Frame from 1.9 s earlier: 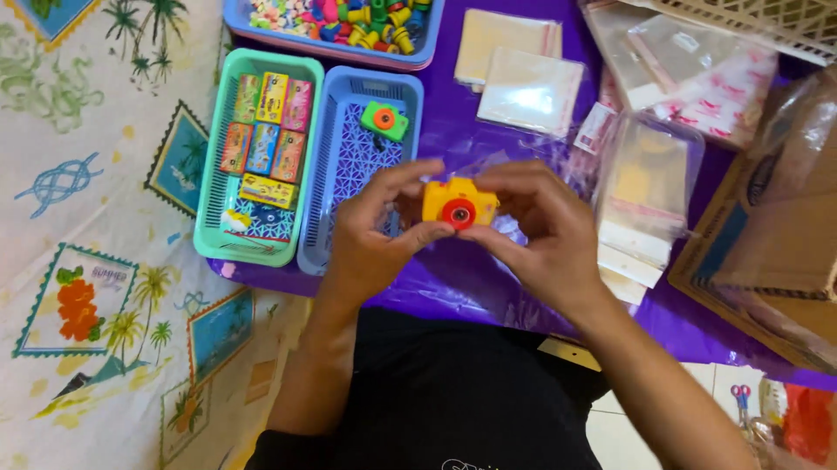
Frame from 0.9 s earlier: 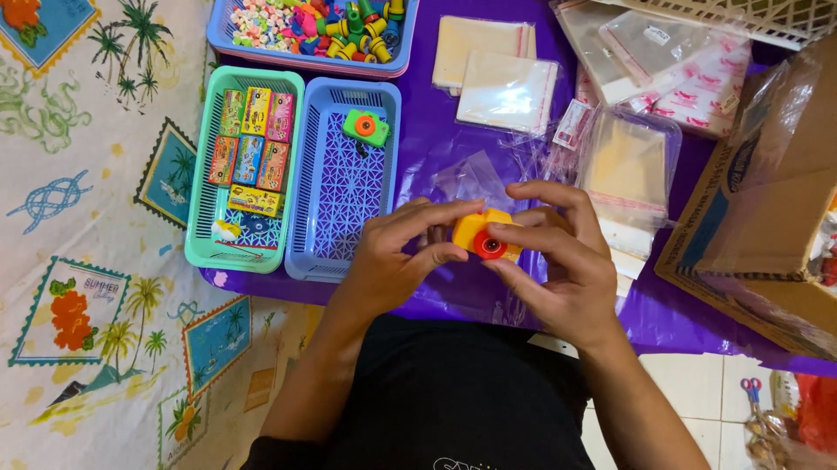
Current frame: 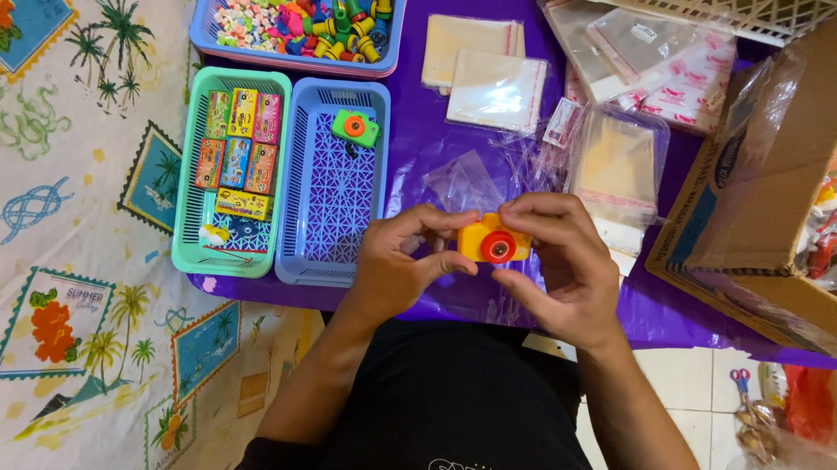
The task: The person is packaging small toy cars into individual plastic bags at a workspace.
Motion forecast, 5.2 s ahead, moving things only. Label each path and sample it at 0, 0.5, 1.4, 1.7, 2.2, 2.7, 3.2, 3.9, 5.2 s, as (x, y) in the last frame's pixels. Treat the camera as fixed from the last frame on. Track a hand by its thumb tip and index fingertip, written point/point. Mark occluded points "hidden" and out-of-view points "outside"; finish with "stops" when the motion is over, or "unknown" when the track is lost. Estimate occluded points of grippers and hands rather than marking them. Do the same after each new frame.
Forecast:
yellow toy camera with red lens: (494, 242) (493, 243) (497, 250) (500, 243) (498, 242) (497, 244) (521, 195) (566, 214) (515, 200)
small clear plastic bag: (462, 184) (462, 184) (462, 184) (462, 184) (462, 184) (462, 184) (462, 184) (508, 192) (505, 184)
left hand: (477, 269)/(468, 216) (474, 277)/(466, 218) (474, 278)/(469, 221) (478, 268)/(473, 216) (477, 271)/(473, 215) (473, 272)/(470, 215) (475, 219)/(489, 160) (454, 212)/(516, 177) (471, 235)/(515, 162)
right hand: (489, 268)/(506, 220) (492, 262)/(493, 228) (503, 275)/(502, 237) (485, 271)/(511, 231) (482, 268)/(517, 233) (482, 272)/(511, 234) (511, 215)/(542, 152) (551, 223)/(577, 191) (506, 219)/(523, 193)

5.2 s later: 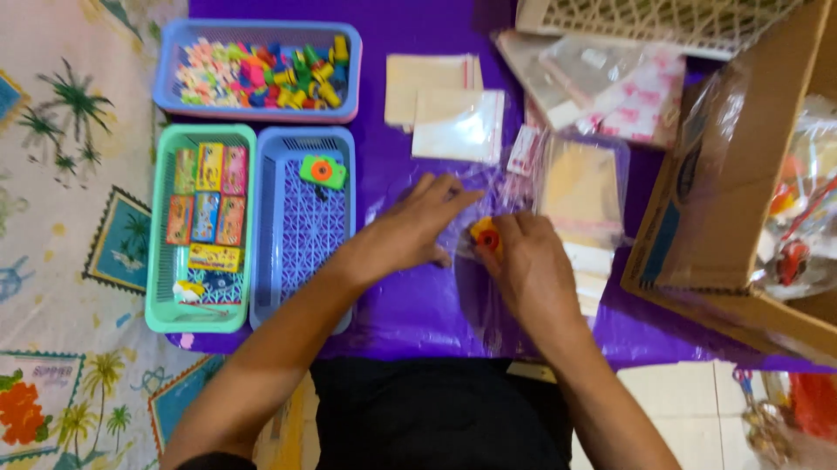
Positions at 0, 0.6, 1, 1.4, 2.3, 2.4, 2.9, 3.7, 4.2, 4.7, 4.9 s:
yellow toy camera with red lens: (485, 234) (459, 237) (457, 239) (452, 235) (442, 225) (438, 227) (449, 205) (470, 219) (467, 228) (453, 234) (451, 235)
small clear plastic bag: (466, 227) (453, 228) (451, 232) (447, 230) (436, 224) (433, 223) (433, 204) (451, 223) (451, 229) stops
left hand: (445, 271)/(480, 198) (440, 262)/(461, 202) (435, 267)/(458, 209) (441, 266)/(458, 206) (439, 249)/(398, 155) (437, 248)/(396, 154) (450, 238)/(381, 129) (461, 237)/(465, 196) (465, 240)/(475, 195) (456, 246)/(479, 196) (454, 243)/(478, 194)
right hand: (478, 253)/(492, 226) (458, 251)/(473, 235) (460, 250)/(469, 240) (465, 248)/(475, 234) (443, 244)/(470, 220) (448, 246)/(467, 221) (464, 226)/(481, 204) (488, 240)/(510, 214) (487, 243)/(497, 222) (486, 250)/(488, 229) (486, 250)/(488, 232)

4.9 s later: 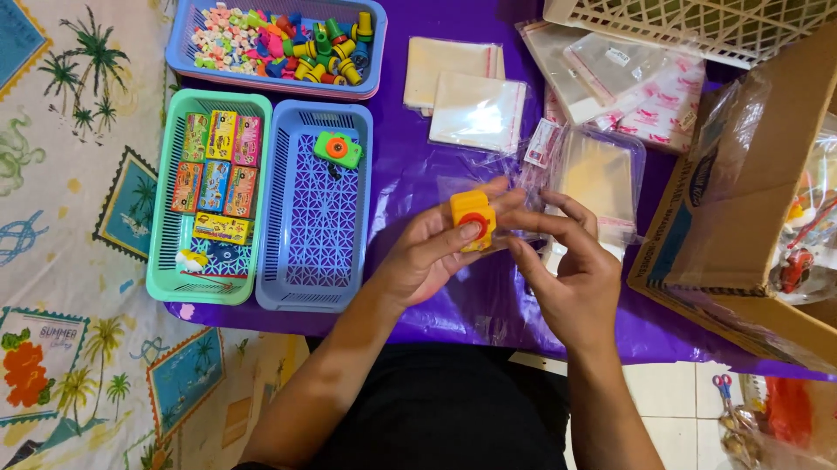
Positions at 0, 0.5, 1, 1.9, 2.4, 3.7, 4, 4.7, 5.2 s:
yellow toy camera with red lens: (472, 219) (469, 220) (474, 227) (480, 246) (466, 272) (450, 281) (450, 277) (444, 269) (459, 255)
small clear plastic bag: (479, 213) (478, 215) (484, 224) (482, 233) (472, 248) (453, 258) (451, 256) (449, 251) (460, 241)
left hand: (478, 226)/(501, 180) (447, 204)/(497, 174) (473, 232)/(483, 189) (462, 222)/(462, 218) (454, 225)/(450, 219) (436, 241)/(425, 200) (426, 237)/(423, 198) (429, 222)/(433, 186) (427, 217)/(432, 175)
right hand: (509, 236)/(512, 218) (499, 247)/(508, 222) (529, 239)/(534, 227) (526, 232)/(534, 234) (504, 243)/(510, 244) (465, 257)/(462, 252) (472, 257)/(468, 254) (474, 240)/(485, 232) (503, 233)/(488, 233)

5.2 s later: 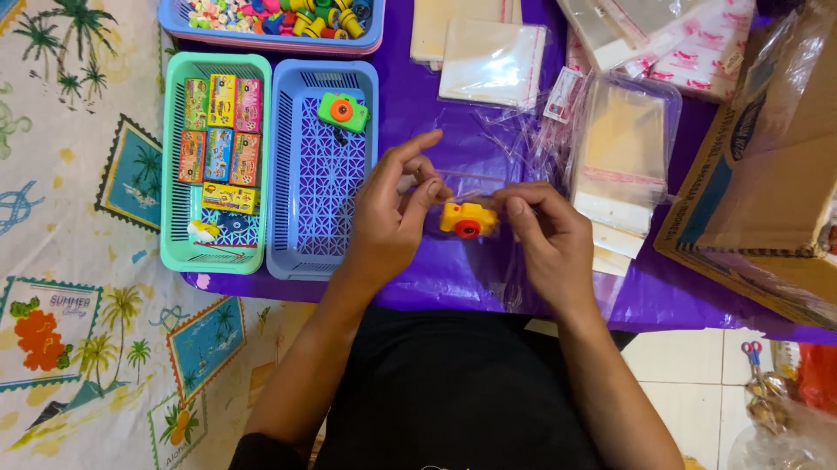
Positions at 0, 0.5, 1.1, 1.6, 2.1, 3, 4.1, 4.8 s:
yellow toy camera with red lens: (468, 221) (478, 226) (461, 232) (465, 240) stops
small clear plastic bag: (469, 205) (481, 213) (463, 220) (465, 222) (467, 215) (464, 217) (457, 232) (464, 226)
left hand: (434, 180)/(437, 133) (453, 192)/(457, 175) (428, 204)/(423, 178) (439, 211)/(429, 207) (442, 211)/(443, 202) (433, 220)/(447, 204) (429, 232)/(432, 232) (433, 235)/(441, 220)
right hand: (516, 195)/(500, 196) (521, 200)/(512, 201) (496, 199)/(492, 196) (502, 208)/(521, 208) (493, 209)/(495, 203) (490, 208)/(486, 204) (441, 187)/(444, 184) (445, 178)/(449, 176)

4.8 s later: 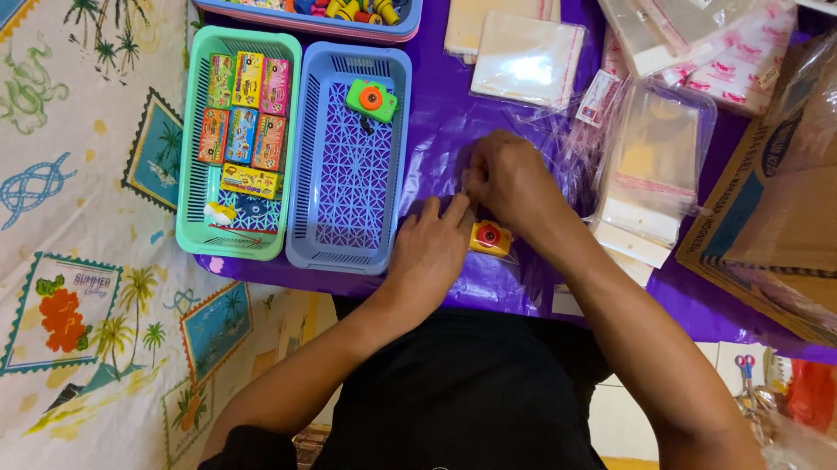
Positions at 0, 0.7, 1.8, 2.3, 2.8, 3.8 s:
thin clear adhesive backing strip: (471, 181) (590, 136) (587, 134) (590, 127) (591, 126) hidden
left hand: (459, 232)/(469, 218) (451, 237)/(469, 198) (446, 233)/(472, 198) (446, 232)/(473, 198) (442, 236)/(474, 197) (466, 220)/(474, 189)
right hand: (474, 175)/(479, 173) (606, 123)/(602, 122) (618, 116)/(594, 115) (607, 112)/(610, 109) (612, 114)/(611, 110) (642, 79)/(658, 49)

